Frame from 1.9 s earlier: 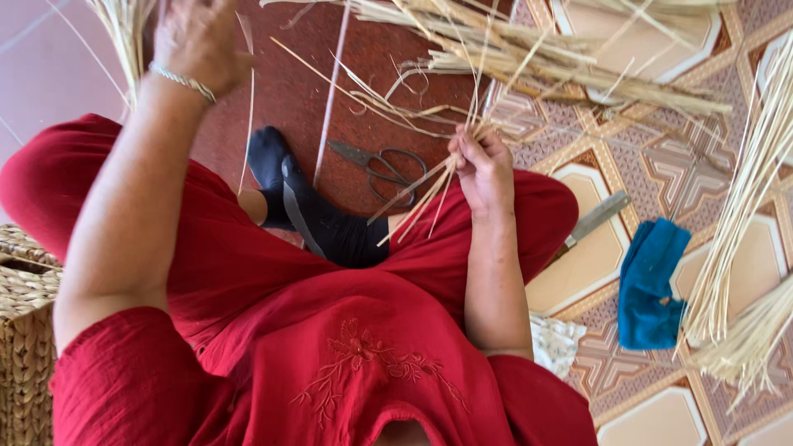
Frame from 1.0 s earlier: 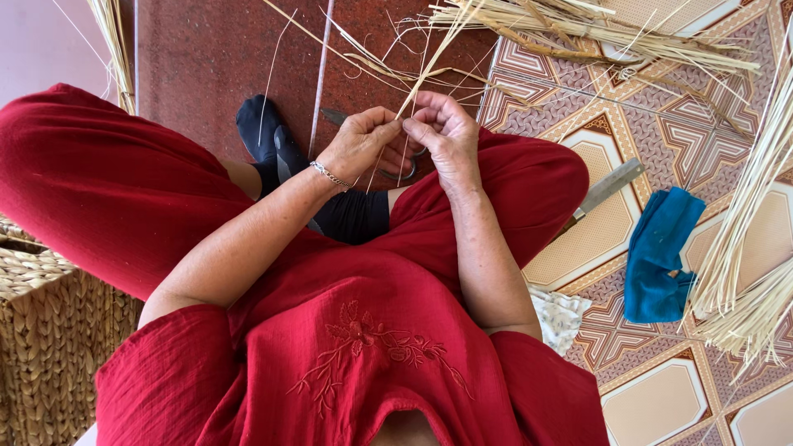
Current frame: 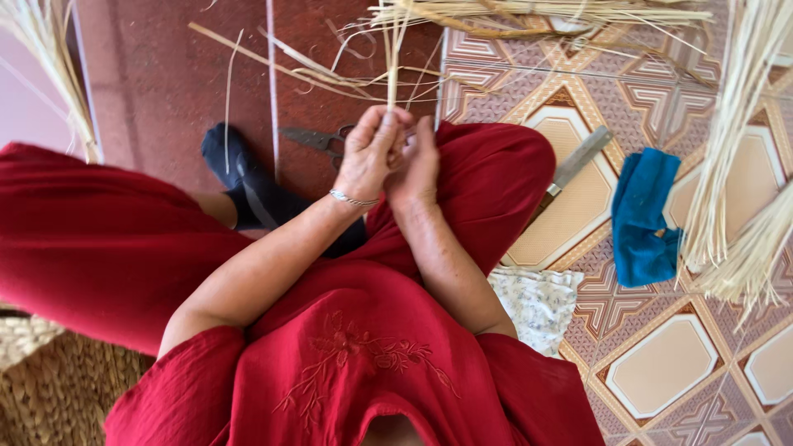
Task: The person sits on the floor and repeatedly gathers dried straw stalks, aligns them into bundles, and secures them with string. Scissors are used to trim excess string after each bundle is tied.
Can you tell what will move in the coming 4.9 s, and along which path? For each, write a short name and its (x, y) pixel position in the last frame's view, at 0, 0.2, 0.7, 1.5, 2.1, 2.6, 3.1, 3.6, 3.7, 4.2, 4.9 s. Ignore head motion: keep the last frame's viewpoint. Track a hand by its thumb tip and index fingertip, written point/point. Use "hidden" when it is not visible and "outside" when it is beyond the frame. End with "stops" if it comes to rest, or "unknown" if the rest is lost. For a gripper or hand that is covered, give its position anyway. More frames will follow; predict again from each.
small bunch of loose straw strands: (393, 74) (390, 76) (313, 38) (411, 94) (384, 93) (307, 67) (324, 77) (328, 66) (326, 51) (400, 44) (253, 17)
tied straw bundle: (576, 12) (576, 12) (576, 12) (536, 87) (548, 92) (520, 100) (524, 124) (572, 115) (568, 92) (596, 91) (601, 115)
long brown dried fiber strips: (520, 33) (520, 33) (520, 33) (483, 59) (510, 90) (510, 90) (510, 90) (532, 106) (539, 104) (514, 108) (486, 145)
left hand: (391, 114)/(405, 116) (382, 129)/(395, 129) (336, 158)/(346, 150) (381, 162)/(392, 163) (377, 145)/(386, 157) (314, 123)/(331, 129) (326, 131)/(342, 138) (340, 127)/(344, 125) (347, 115)/(343, 99) (385, 82)/(366, 77) (307, 62)/(336, 81)
right hand: (428, 120)/(396, 115) (415, 131)/(403, 122) (541, 127)/(555, 129) (474, 204)/(484, 179) (395, 192)/(406, 186) (515, 115)/(520, 97) (506, 108)/(507, 104) (547, 87)/(541, 84) (539, 75)/(531, 74) (553, 82)/(539, 72) (574, 96)/(576, 74)

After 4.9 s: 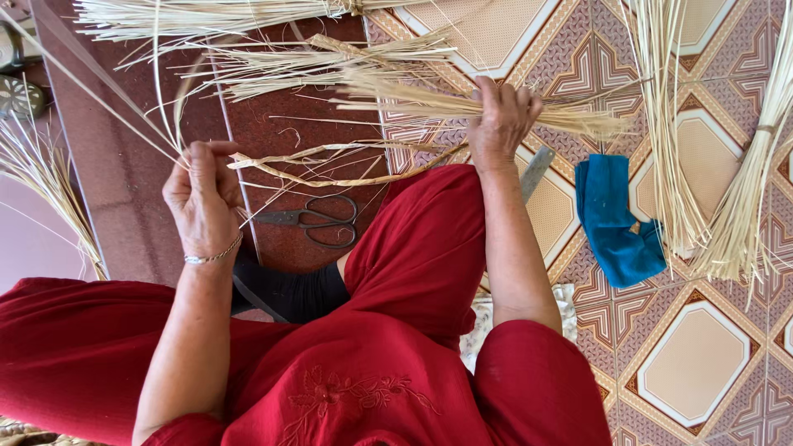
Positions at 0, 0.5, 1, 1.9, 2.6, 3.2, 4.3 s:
small bunch of loose straw strands: (143, 124) (355, 117) (336, 108) (331, 121) (364, 159) hidden hidden
tied straw bundle: (508, 113) (450, 90) (394, 82) (367, 87) (398, 108) (287, 27) (481, 72)
long brown dried fiber strips: (384, 173) (343, 178) stops
left hand: (205, 145)/(240, 154) (332, 160)/(324, 176) (330, 158)/(340, 169) (320, 155)/(333, 141) (345, 197)/(344, 177) (323, 86)/(312, 63) (296, 144)/(302, 134)
right hand: (486, 101)/(478, 82) (386, 110)/(367, 99) (391, 112)/(384, 100) (353, 90)/(354, 78) (390, 114)/(377, 111) (253, 12)/(256, 7) (484, 52)/(469, 55)

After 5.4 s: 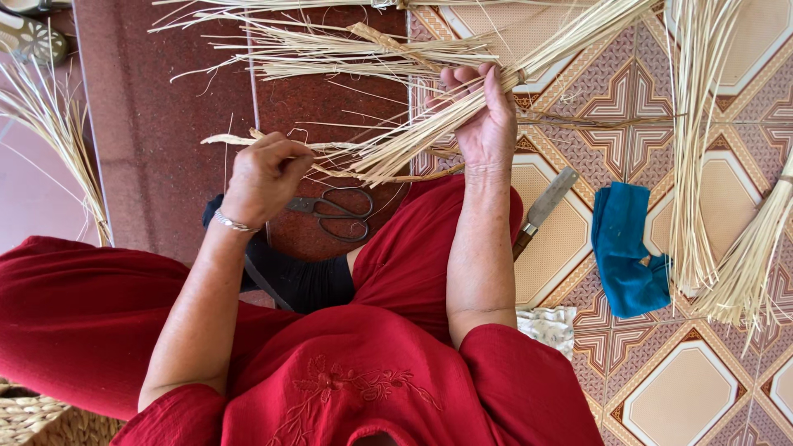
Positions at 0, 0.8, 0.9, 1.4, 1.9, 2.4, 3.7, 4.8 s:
tied straw bundle: (508, 81) (516, 75) (518, 79) (471, 101) (388, 83) (278, 87) (169, 184) (304, 110)
few long thin straw strands: hidden hidden hidden hidden hidden hidden (591, 129) (432, 57)
left hand: (309, 160)/(309, 154) (8, 218)/(17, 225) outside/(21, 204) (269, 154)/(270, 144) (336, 167)/(325, 137) (315, 79)/(320, 89) (145, 175)/(165, 185) (295, 125)/(310, 144)
right hand: (497, 73)/(482, 72) (504, 65)/(489, 67) (507, 68)/(495, 71) (452, 108)/(435, 121) (366, 120)/(357, 130) (312, 150)/(317, 110) (583, 138)/(585, 135) (441, 69)/(430, 62)

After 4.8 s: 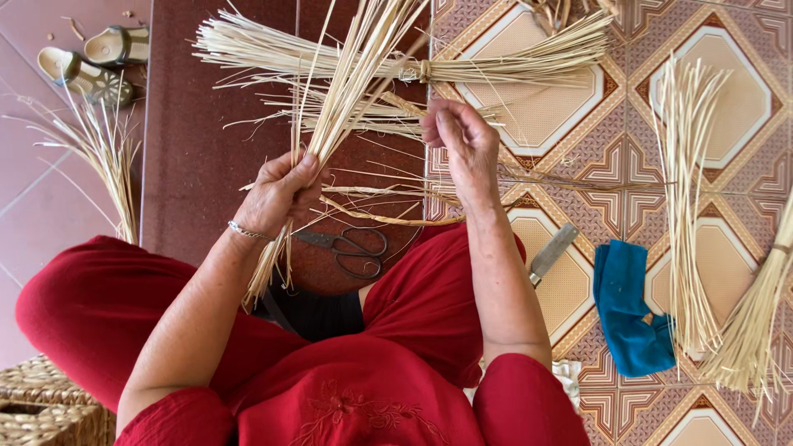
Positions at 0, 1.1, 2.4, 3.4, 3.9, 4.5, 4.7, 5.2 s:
tied straw bundle: (320, 146) (345, 170) (254, 148) (223, 172) (258, 165) (257, 138) (228, 161) (253, 129)
few long thin straw strands: (434, 105) hidden (562, 147) (661, 226) (657, 195) (497, 138) (432, 154) (321, 220)
left hand: (311, 158)/(323, 176) (331, 192)/(330, 200) (270, 169)/(265, 163) (229, 220)/(233, 219) (262, 207)/(263, 207) (258, 119)/(274, 140) (190, 106)/(209, 127) (242, 93)/(252, 105)
right hand: (441, 115)/(432, 109) (526, 103)/(535, 91) (593, 141)/(582, 144) (686, 210)/(669, 208) (664, 184)/(655, 178) (498, 131)/(497, 132) (429, 140)/(428, 137) (306, 230)/(302, 213)

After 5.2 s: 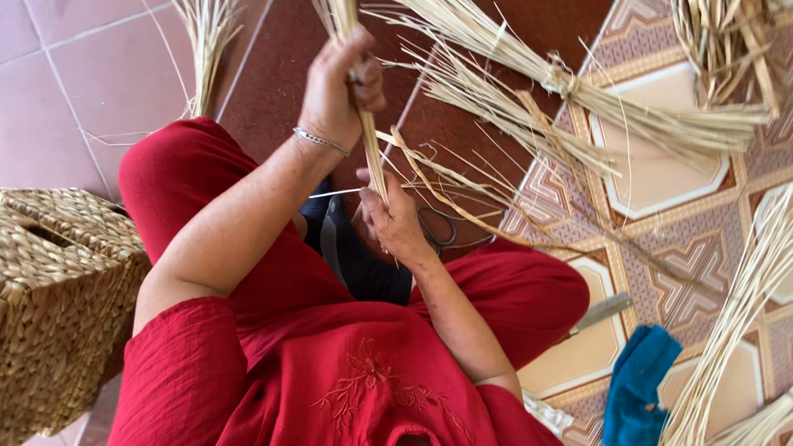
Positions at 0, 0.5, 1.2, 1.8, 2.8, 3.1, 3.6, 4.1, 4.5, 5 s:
tied straw bundle: (356, 68) (336, 47) (360, 83) (282, 49) (198, 45) (163, 63) (126, 84) (190, 104) stops
few long thin straw strands: (378, 186) (357, 57) (407, 78) (487, 117) (489, 144) (487, 163) (526, 181) (517, 180) (517, 130) (457, 91)
left hand: (367, 26)/(367, 43) (347, 68)/(356, 63) (362, 111)/(366, 112) (298, 62)/(304, 59) (183, 14)/(208, 23) (144, 8)/(163, 19) (133, 82)/(133, 82) (114, 66)/(128, 91) (385, 92)/(394, 68) (428, 42)/(436, 48)
right hand: (361, 190)/(360, 172) (338, 155)/(345, 142) (407, 77)/(393, 60) (487, 107)/(489, 101) (485, 139)/(485, 135) (496, 154)/(502, 141) (546, 173)/(547, 166) (538, 169)/(539, 158) (503, 170)/(487, 176) (473, 193)/(454, 192)

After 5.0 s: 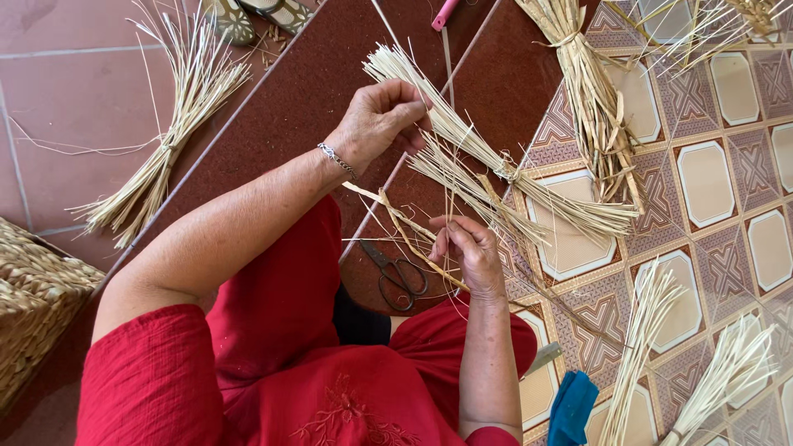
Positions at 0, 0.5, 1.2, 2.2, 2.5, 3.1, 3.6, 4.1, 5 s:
few long thin straw strands: (440, 142) (442, 127) (438, 142) (396, 134) (405, 141) (384, 134) (387, 141) (386, 160) (394, 154)
left hand: (421, 104)/(426, 108) (437, 153)/(442, 150) (439, 142)/(444, 141) (355, 93)/(359, 103) (359, 94)/(364, 104) (315, 61)/(316, 67) (299, 65)/(300, 76) (282, 74)/(281, 84) (300, 59)/(307, 49)
right hand: (449, 226)/(433, 225) (441, 202)/(428, 194) (445, 175)/(449, 166) (450, 172)/(452, 156) (457, 172)/(455, 155) (470, 201)/(484, 186) (476, 209)/(488, 194) (483, 213)/(487, 199) (514, 213)/(518, 203)

